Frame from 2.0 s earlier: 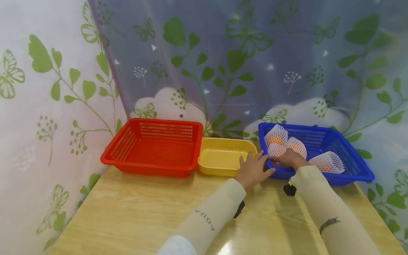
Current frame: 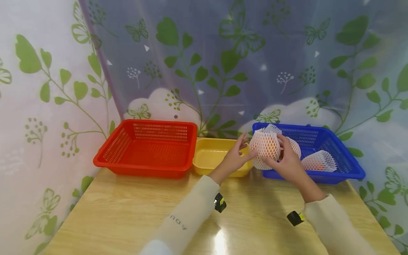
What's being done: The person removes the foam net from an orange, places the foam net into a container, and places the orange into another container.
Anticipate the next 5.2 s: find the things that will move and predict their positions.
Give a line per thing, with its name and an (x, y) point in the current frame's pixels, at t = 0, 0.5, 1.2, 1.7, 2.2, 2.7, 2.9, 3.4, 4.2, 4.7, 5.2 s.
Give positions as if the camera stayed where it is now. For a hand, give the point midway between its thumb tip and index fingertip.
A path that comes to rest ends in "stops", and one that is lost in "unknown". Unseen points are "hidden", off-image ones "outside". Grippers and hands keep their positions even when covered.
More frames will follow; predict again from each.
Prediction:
orange: (266, 149) (243, 161) (225, 187) (224, 200) (223, 206) stops
white foam net: (265, 149) (242, 162) (225, 189) (224, 202) (223, 208) (222, 208) stops
left hand: (249, 141) (236, 154) (221, 184) (221, 194) stops
right hand: (266, 144) (246, 159) (228, 183) (225, 194) (223, 197) (224, 194) stops

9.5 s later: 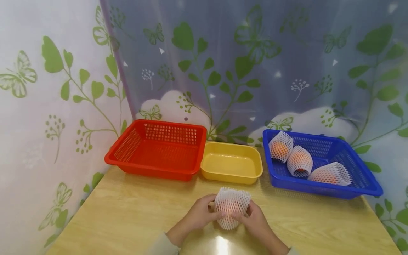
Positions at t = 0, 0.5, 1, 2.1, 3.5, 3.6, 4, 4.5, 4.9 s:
white foam net: (231, 207) (231, 205) (232, 203) (232, 201) (233, 198) (232, 198) (232, 196) stops

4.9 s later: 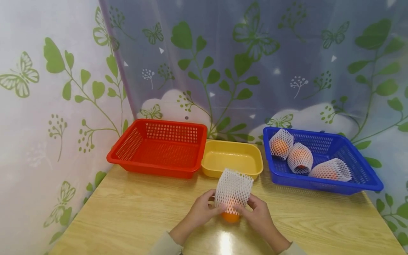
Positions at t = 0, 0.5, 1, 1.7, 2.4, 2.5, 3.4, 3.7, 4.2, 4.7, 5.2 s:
white foam net: (233, 191) (234, 189) (237, 186) (239, 186) (239, 170) (239, 168) (240, 152) (241, 151) (237, 157) (238, 158) (239, 161)
left hand: (224, 196) (226, 197) (226, 196) (232, 197) (233, 200) (233, 201) stops
right hand: (233, 195) (234, 193) (235, 192) (235, 192) (237, 177) (237, 175) (239, 161) (241, 156) (244, 154) (242, 157) (237, 152)

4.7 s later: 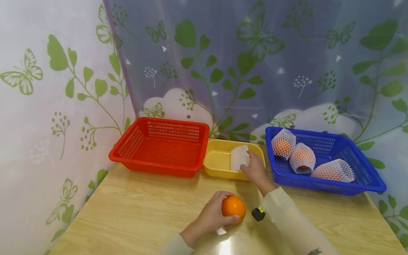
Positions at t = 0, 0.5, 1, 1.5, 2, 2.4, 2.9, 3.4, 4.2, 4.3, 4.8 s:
orange: (234, 209) (232, 209) (228, 212) (220, 229) (216, 219) (202, 194) (189, 166) (162, 144) (143, 145) (141, 147) (141, 151)
left hand: (235, 203) (234, 203) (229, 207) (223, 214) (217, 208) (206, 185) (191, 158) (165, 139) (148, 140) (148, 141) (147, 149)
right hand: (244, 156) (239, 152) (211, 153) (201, 159) stops

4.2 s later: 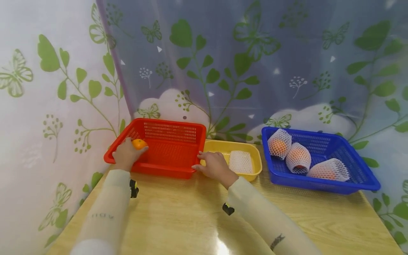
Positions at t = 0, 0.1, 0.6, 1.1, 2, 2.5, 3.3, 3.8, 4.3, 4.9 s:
orange: (138, 147) (137, 149) (136, 154) hidden hidden (132, 157) stops
left hand: (143, 142) (144, 143) (143, 151) (144, 150) (141, 140) (163, 129) (218, 136) (246, 144) (262, 150) (272, 157)
right hand: (196, 159) (196, 160) (196, 160) (196, 160) (197, 159) (212, 160) (247, 155) (268, 151) (288, 147) (308, 151)

